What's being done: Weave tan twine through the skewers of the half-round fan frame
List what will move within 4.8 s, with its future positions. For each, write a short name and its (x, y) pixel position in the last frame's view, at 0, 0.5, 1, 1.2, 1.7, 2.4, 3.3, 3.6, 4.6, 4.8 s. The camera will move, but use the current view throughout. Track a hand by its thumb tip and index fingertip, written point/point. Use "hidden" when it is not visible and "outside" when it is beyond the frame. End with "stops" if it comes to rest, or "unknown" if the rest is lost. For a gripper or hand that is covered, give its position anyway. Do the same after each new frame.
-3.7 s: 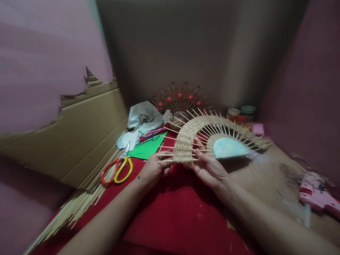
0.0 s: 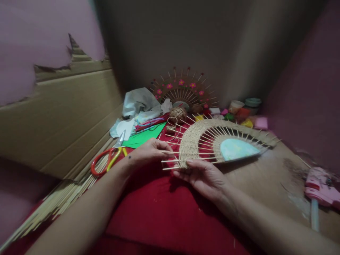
half-round woven skewer fan frame: (219, 137) (220, 137) (222, 137) (222, 137) (223, 135) (228, 132) (223, 132) stops
tan twine strand: (175, 157) (166, 154) (172, 150) (174, 149) (170, 142) (174, 135) (176, 131) (175, 130) (181, 128) (183, 127)
left hand: (175, 155)/(174, 159) (157, 154)/(156, 156) (170, 147)/(169, 150) (177, 147)/(176, 150) (167, 138)/(166, 140) (173, 126)/(172, 130) (176, 121)/(172, 124) (177, 118)/(175, 120) unknown
right hand: (188, 163)/(186, 159) (187, 163)/(189, 161) (188, 163)/(190, 161) (188, 163)/(187, 158) (188, 165)/(186, 159) (190, 163)/(182, 155) (189, 165)/(179, 157) stops

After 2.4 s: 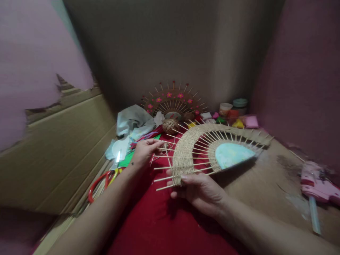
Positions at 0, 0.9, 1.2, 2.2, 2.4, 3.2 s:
half-round woven skewer fan frame: (214, 143) (210, 142) (210, 141) (209, 141) (209, 140) (205, 148)
tan twine strand: (167, 150) (169, 145) (168, 144) (174, 140) (175, 140) (173, 142)
left hand: (165, 142)/(164, 145) (168, 136)/(164, 138) (168, 133)/(167, 134) unknown
right hand: (182, 180)/(174, 172) (182, 182)/(172, 174) (181, 182)/(171, 174) (181, 183)/(170, 174) (181, 183)/(170, 175) (184, 205)/(167, 197)

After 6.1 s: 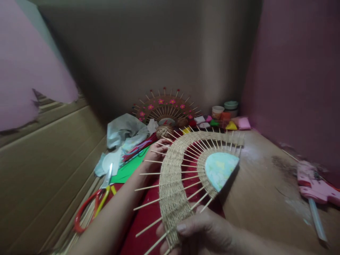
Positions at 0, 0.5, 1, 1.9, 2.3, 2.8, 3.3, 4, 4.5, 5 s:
half-round woven skewer fan frame: (198, 160) (193, 165) (194, 168) (194, 172) (196, 173) (195, 175) (193, 171) (189, 170) (187, 183) (192, 189)
tan twine strand: hidden (167, 145) (167, 139) (164, 144) (164, 147) (164, 148) (164, 146) (162, 146) (166, 145) (168, 138)
right hand: (183, 235)/(164, 231) outside (175, 136)/(168, 137) (168, 145)/(165, 147) (169, 148)/(165, 150) (166, 149)/(166, 152) (171, 144)/(169, 147) (167, 145)/(166, 148) (170, 148)/(167, 150) (172, 133)/(167, 132)

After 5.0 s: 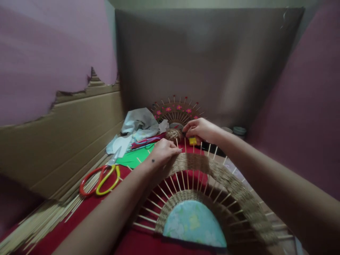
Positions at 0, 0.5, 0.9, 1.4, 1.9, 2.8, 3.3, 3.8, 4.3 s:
tan twine strand: (182, 140) (179, 147) (180, 142) (181, 141) (185, 146) (189, 147) (191, 149) (198, 150) (203, 151)
left hand: (181, 151)/(178, 157) (179, 152)/(177, 158) (178, 154)/(174, 160) (178, 154)/(173, 160) (179, 154)/(174, 161) (179, 155)/(173, 162) (177, 159)/(176, 163) (192, 155)/(194, 152) (202, 155)/(196, 148)
right hand: (187, 137)/(182, 135) (183, 153)/(179, 154) (185, 136)/(185, 137) (184, 134)/(181, 134) (194, 141)/(193, 142) (200, 155)/(198, 158) (204, 154)/(201, 156) (205, 155)/(201, 157) (211, 151)/(206, 153)

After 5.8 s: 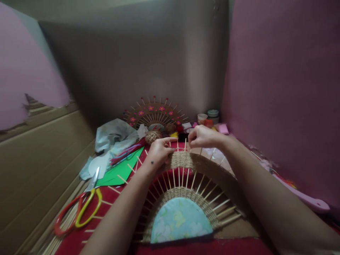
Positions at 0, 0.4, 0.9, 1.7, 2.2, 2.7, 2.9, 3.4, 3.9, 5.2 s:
half-round woven skewer fan frame: (178, 185) (180, 185) (180, 186) (180, 186) (180, 186) (178, 185) (177, 186) (176, 184) (177, 185) (172, 183)
tan twine strand: (184, 149) (191, 151) (196, 152) (197, 152) (198, 146) (205, 157) (207, 158) (205, 158) (203, 155) (203, 150)
left hand: (176, 150)/(177, 139) (176, 151)/(177, 140) (178, 155)/(180, 153) (192, 153)/(190, 139) (193, 151)/(190, 136) (189, 153)/(190, 140) (189, 154)/(193, 144) (186, 155)/(190, 150) (197, 156)/(198, 149) (187, 149)/(185, 137)
right hand: (194, 145)/(192, 148) (202, 151)/(197, 153) (207, 155)/(203, 158) (205, 153)/(200, 156) (209, 143)/(203, 144) (214, 155)/(209, 158) (217, 157)/(211, 161) (214, 158)/(209, 160) (214, 158)/(208, 161) (211, 148)/(208, 149)

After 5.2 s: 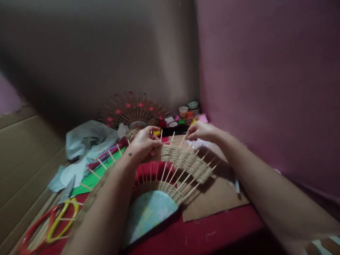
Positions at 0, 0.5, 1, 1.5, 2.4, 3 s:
half-round woven skewer fan frame: (150, 178) (150, 177) (149, 178) (150, 179) (126, 193) (121, 187)
tan twine strand: (181, 142) (181, 139) (182, 149) (181, 148) (173, 123) (172, 126)
left hand: (163, 143)/(161, 131) (159, 143)/(159, 132) (163, 148)/(164, 136) (180, 151)/(181, 145) (158, 152)/(160, 137) (150, 145)/(151, 128)
right hand: (188, 139)/(186, 140) (187, 143)/(184, 147) (190, 149)/(186, 152) (189, 150)/(186, 153) (177, 105)/(176, 108) (187, 118)/(184, 119)

